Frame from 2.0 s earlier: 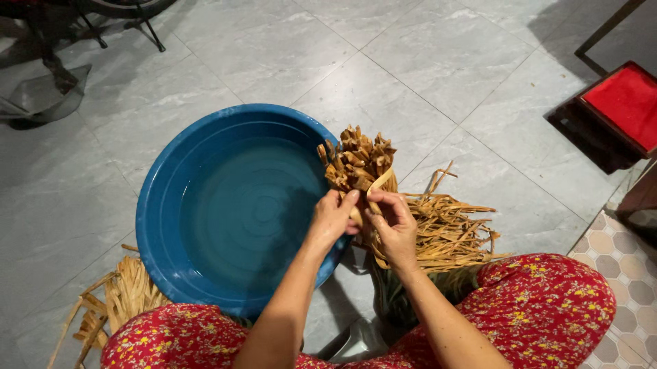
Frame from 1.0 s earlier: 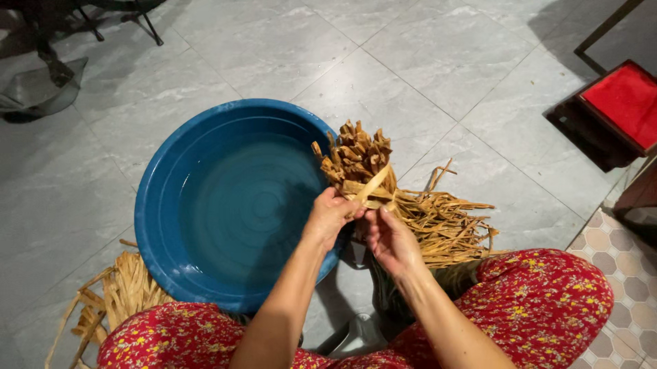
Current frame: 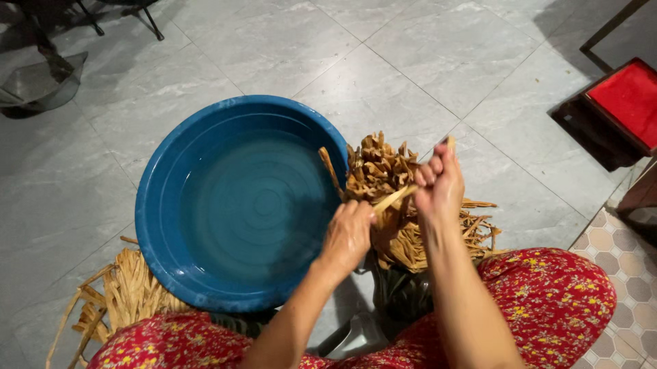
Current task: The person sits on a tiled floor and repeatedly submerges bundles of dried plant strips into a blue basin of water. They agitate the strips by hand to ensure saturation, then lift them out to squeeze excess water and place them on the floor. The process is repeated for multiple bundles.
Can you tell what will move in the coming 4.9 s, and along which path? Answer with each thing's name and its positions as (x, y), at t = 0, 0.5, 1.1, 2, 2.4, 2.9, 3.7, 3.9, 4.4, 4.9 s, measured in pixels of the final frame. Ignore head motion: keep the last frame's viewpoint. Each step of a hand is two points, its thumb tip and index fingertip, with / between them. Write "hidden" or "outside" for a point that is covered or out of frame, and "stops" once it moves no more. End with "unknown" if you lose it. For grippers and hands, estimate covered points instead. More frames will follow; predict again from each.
tied bundle of dried plant strips: (402, 210) (388, 206) (384, 203) (357, 231) (364, 248) (380, 253) (378, 244) (377, 247) (379, 252) (382, 252)
left hand: (366, 214)/(368, 218) (378, 215)/(377, 215) (368, 207)/(378, 217) (272, 231)/(281, 230) (283, 211)/(297, 211) (309, 204)/(316, 218) (322, 215)/(330, 206) (322, 216)/(333, 205) (329, 220)/(341, 216) (330, 221)/(331, 218)
right hand: (450, 150)/(438, 152) (398, 127)/(388, 127) (388, 115)/(382, 119) (300, 163)/(301, 174) (321, 193)/(318, 205) (327, 189)/(333, 199) (334, 189)/(326, 189) (326, 200)/(320, 201) (324, 214)/(326, 221) (342, 210)/(339, 208)

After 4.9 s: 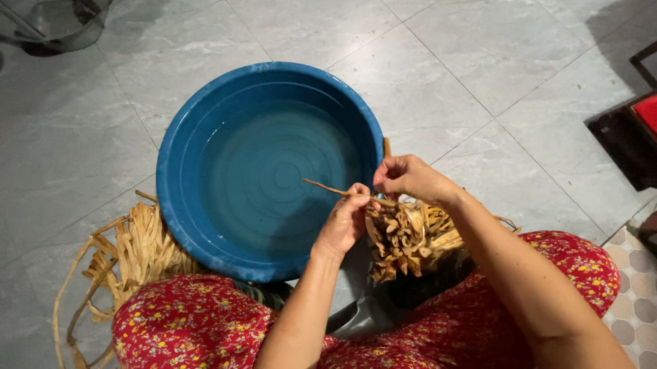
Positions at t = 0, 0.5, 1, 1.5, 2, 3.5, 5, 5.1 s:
tied bundle of dried plant strips: (416, 236) (420, 239) (416, 235) (415, 229) (414, 237) (592, 152) (385, 145) (385, 145)
left hand: (366, 198)/(367, 196) (374, 205)/(369, 200) (370, 196)/(364, 190) (353, 179)/(361, 181) (347, 188)/(356, 193) (348, 145)/(347, 134) (106, 323)/(92, 323) (122, 323)/(108, 324)
right hand: (380, 189)/(376, 187) (387, 207)/(381, 206) (383, 199)/(377, 200) (382, 182)/(377, 179) (389, 200)/(379, 189) (604, 110)/(651, 84) (291, 213)/(293, 198) (274, 213)/(271, 205)

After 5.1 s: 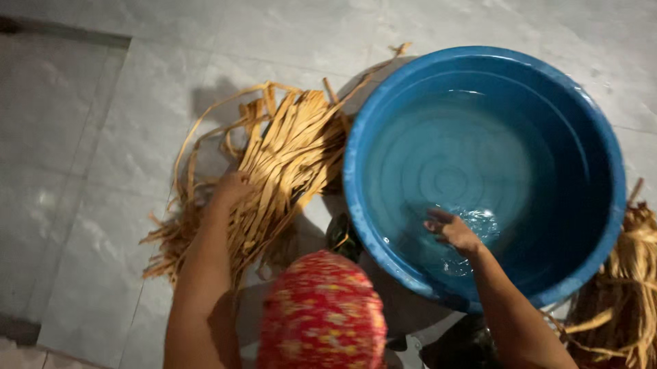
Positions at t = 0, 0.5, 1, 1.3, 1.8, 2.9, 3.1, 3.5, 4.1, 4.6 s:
thin bunch of dried plant strips: hidden hidden (264, 176) (260, 169) (232, 153) (440, 94) (430, 173) (425, 223) (430, 229) (436, 235)
left hand: (257, 187)/(247, 176) (267, 197)/(227, 175) (264, 193)/(235, 161) (255, 189)/(242, 182) (236, 145)/(231, 132) (454, 107)/(465, 73) (433, 178)/(438, 168) (424, 248)/(423, 240) (435, 165)/(450, 183) (452, 167)/(463, 169)
right hand: (432, 224)/(431, 211) (424, 229)/(422, 221) (423, 228)/(422, 222) (426, 230)/(423, 223) (425, 228)/(422, 222) (452, 219)/(446, 209) (479, 220)/(468, 217) (481, 201)/(477, 199) (461, 181)/(467, 171) (462, 183)/(474, 177)

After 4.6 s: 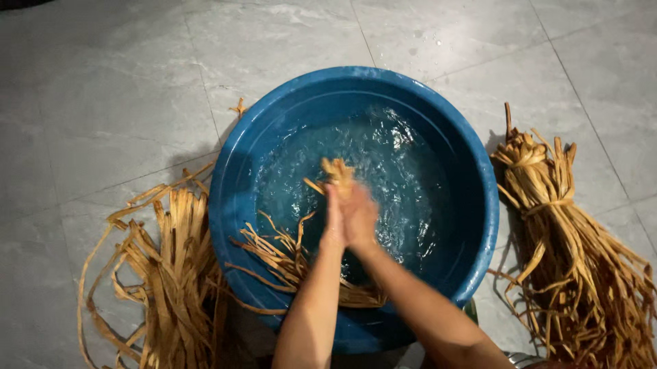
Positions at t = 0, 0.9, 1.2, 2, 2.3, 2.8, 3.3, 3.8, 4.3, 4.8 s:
thin bunch of dried plant strips: (347, 256) (313, 165) (268, 154) (308, 216) (305, 218) (292, 211) (278, 205) (322, 229) (285, 226) (348, 267)
left hand: (323, 189)/(343, 178) (271, 80)/(276, 94) (203, 98)/(206, 94) (262, 189)/(265, 190) (253, 184)/(256, 188) (221, 175)/(230, 179) (187, 164)/(198, 179) (255, 196)/(257, 194) (217, 179)/(221, 183) (314, 223)/(310, 206)
right hand: (341, 198)/(353, 183) (339, 221)/(340, 216) (405, 198)/(407, 189) (300, 229)/(306, 195) (340, 229)/(344, 209) (352, 210)/(358, 168) (378, 221)/(378, 211) (292, 247)/(291, 208) (360, 253)/(360, 225) (358, 220)/(364, 210)

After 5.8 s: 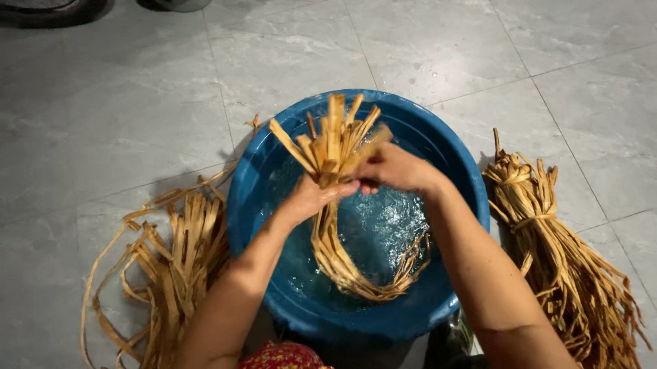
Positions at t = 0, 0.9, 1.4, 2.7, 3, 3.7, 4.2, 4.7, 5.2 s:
thin bunch of dried plant strips: (328, 231) (504, 192) hidden (557, 291) (534, 284) (491, 270) (487, 239) stops
thicker bunch of dried plant strips: hidden hidden hidden hidden hidden hidden hidden (166, 309) (180, 303)
left hand: (348, 184)/(349, 171) (382, 196)/(365, 152) (361, 226)/(354, 196) (289, 213)/(286, 199) (285, 207)/(282, 192) (204, 208)/(196, 196) (123, 287)/(117, 289) (208, 297)/(153, 294) (206, 302)/(187, 303)
right hand: (355, 168)/(350, 175) (558, 142)/(534, 129) unknown

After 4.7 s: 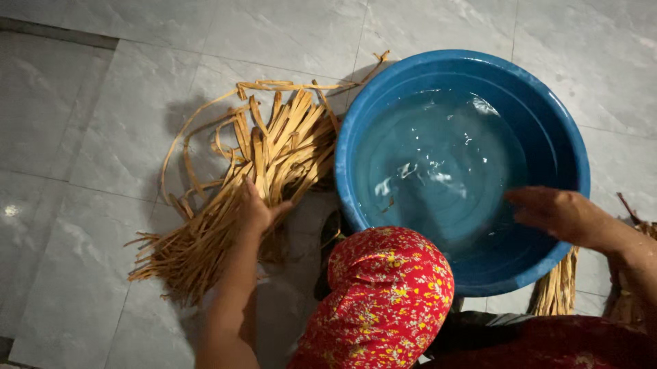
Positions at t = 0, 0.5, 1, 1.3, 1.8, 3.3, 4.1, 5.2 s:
thicker bunch of dried plant strips: (251, 195) (258, 196) (249, 173) (240, 114) (438, 56) (438, 215) (441, 220) (451, 224)
left hand: (287, 204)/(246, 176) (279, 207)/(262, 199) (260, 167)/(265, 143) (256, 76)/(253, 79) (492, 6)/outside (430, 165)/(449, 175) (443, 199)/(446, 201) (445, 166)/(457, 172)
right hand: (512, 222)/(503, 198) (517, 231)/(506, 209) (526, 228)/(518, 209) (539, 230)/(530, 207) (568, 227)/(560, 198) (438, 182)/(459, 167) (461, 194)/(460, 191) (455, 181)/(460, 169)

